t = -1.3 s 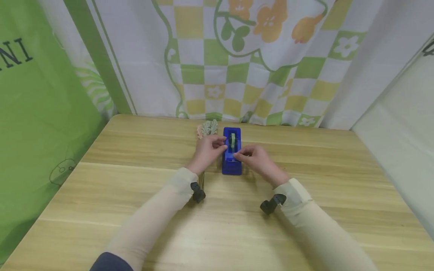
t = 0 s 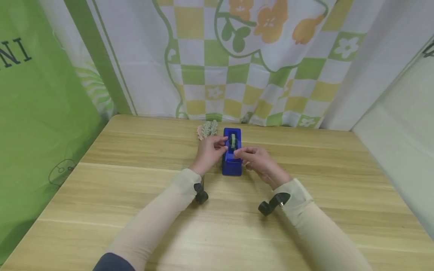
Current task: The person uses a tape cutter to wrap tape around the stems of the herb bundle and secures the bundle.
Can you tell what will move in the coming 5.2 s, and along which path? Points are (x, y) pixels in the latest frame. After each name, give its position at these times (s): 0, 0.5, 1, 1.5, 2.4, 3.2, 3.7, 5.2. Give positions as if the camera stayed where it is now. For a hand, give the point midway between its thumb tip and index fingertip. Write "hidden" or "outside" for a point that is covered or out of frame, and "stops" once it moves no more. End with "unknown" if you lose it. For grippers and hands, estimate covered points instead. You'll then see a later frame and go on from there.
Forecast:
clear tape strip: (234, 151) (236, 151) (235, 151) (234, 152) (235, 159) (235, 164) (235, 166) (235, 171)
right hand: (238, 154) (243, 152) (240, 154) (237, 160) (238, 169) (238, 178) (238, 183) (238, 198)

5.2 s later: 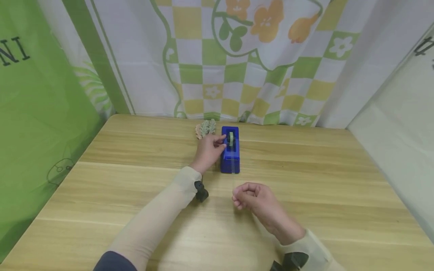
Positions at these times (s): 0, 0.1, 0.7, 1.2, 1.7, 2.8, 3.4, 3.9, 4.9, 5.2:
green and pink herb bundle: (206, 130) (206, 130) (206, 130) (206, 130) (206, 130) (205, 142) (205, 141) (206, 132) stops
left hand: (229, 140) (229, 140) (230, 140) (229, 140) (220, 140) (206, 164) (202, 162) (202, 153) (193, 153) (192, 154)
right hand: (236, 195) (237, 194) (239, 199) (238, 204) stops

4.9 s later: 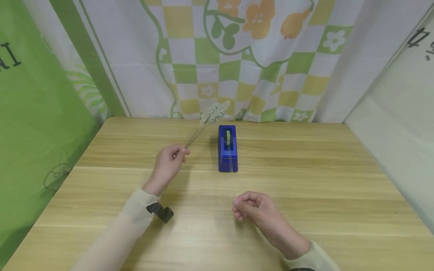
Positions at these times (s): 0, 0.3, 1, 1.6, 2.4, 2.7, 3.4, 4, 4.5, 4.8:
green and pink herb bundle: (202, 127) (203, 128) (181, 164) (199, 188) (245, 180) (259, 182) (267, 188) (265, 189) (261, 188) (261, 189)
left hand: (190, 153) (189, 154) (156, 184) (167, 200) (214, 188) (225, 188) (232, 193) (231, 195) (229, 190) (232, 187)
right hand: (236, 204) (236, 204) (237, 202) (236, 198) (235, 199) (236, 199) (236, 198) (234, 197) stops

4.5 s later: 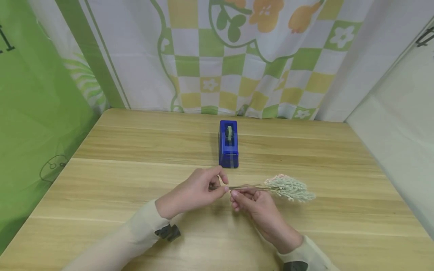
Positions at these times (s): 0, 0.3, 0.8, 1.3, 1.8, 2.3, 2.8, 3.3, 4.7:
green and pink herb bundle: (264, 187) (263, 187) (261, 186) (259, 187) (261, 186) (280, 185) (283, 189) (281, 185) (283, 185)
right hand: (234, 193) (234, 192) (234, 192) (232, 193) (233, 204) (237, 183) (236, 185) (237, 185) (240, 189)

